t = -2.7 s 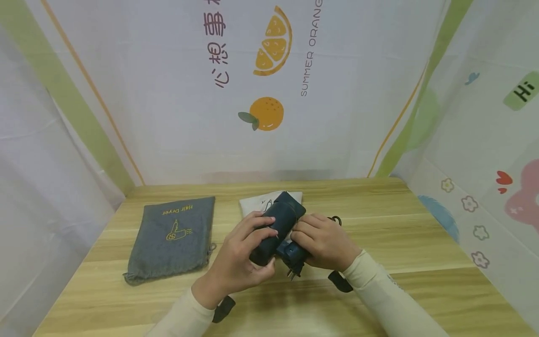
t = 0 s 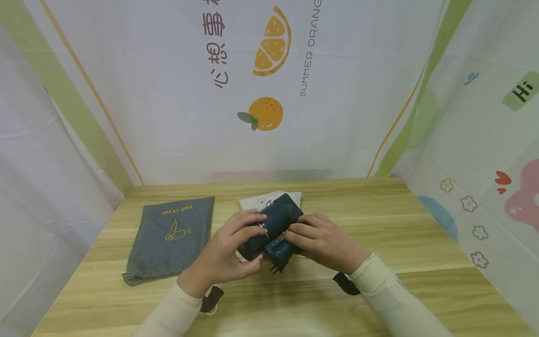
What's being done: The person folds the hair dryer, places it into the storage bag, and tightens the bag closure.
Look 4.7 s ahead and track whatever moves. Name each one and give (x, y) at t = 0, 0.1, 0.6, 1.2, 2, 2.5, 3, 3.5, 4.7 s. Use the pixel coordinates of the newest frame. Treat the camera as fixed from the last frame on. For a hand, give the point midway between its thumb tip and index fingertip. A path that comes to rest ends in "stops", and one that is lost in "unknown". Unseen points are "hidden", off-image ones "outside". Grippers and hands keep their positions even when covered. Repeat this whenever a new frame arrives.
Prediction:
gray drawstring bag with yellow print: (172, 238) (172, 238) (172, 238) (172, 238) (174, 236) (174, 236) (175, 236) (175, 236) (185, 231)
left hand: (259, 244) (258, 243) (256, 240) (225, 242) (162, 274) (155, 268) (155, 257) (159, 254) (187, 242)

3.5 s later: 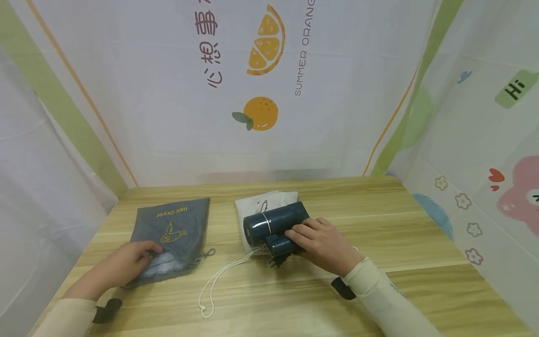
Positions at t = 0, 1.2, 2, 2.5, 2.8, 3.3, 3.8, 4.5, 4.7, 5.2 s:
dark teal folding hair dryer: (277, 227) (273, 230) (260, 235) (249, 239) (242, 243) (229, 246) (224, 246) (223, 242) stops
gray drawstring bag with yellow print: (170, 239) (179, 233) (179, 233) (179, 234) (180, 233) (180, 232) stops
left hand: (153, 257) (182, 245) (190, 244) stops
right hand: (287, 246) (282, 247) (267, 251) (255, 255) (248, 256) (235, 259) (227, 260) (217, 252) (216, 251) (214, 246)

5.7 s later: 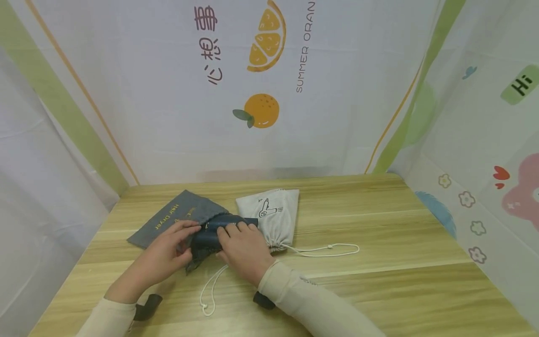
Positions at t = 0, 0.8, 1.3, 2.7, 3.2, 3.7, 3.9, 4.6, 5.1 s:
dark teal folding hair dryer: (221, 237) (222, 236) (222, 235) (218, 245) (217, 249) (217, 249) (216, 250) (212, 250) (210, 248)
gray drawstring bag with yellow print: (178, 227) (175, 230) (174, 230) (173, 233) (171, 232) (171, 232) (171, 232) (182, 224) (197, 213)
left hand: (191, 240) (195, 243) (195, 243) (200, 243) (206, 253) (208, 253) (207, 254) (200, 251) (194, 244)
right hand: (213, 243) (214, 248) (211, 246) (211, 229) (210, 228) (210, 231) stops

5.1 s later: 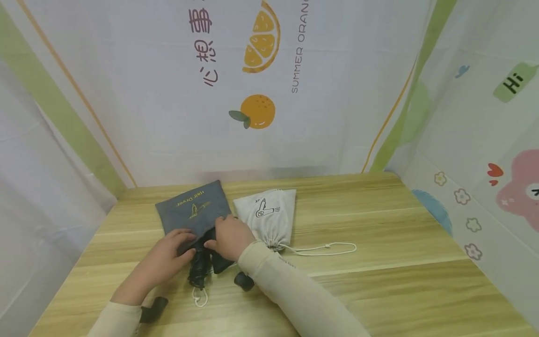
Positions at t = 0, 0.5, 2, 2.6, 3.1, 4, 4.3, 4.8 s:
left hand: (191, 245) (192, 245) (198, 259) (198, 260) (199, 261) (195, 257) (196, 256) (199, 257)
right hand: (208, 236) (211, 238) (216, 248) (215, 248) stops

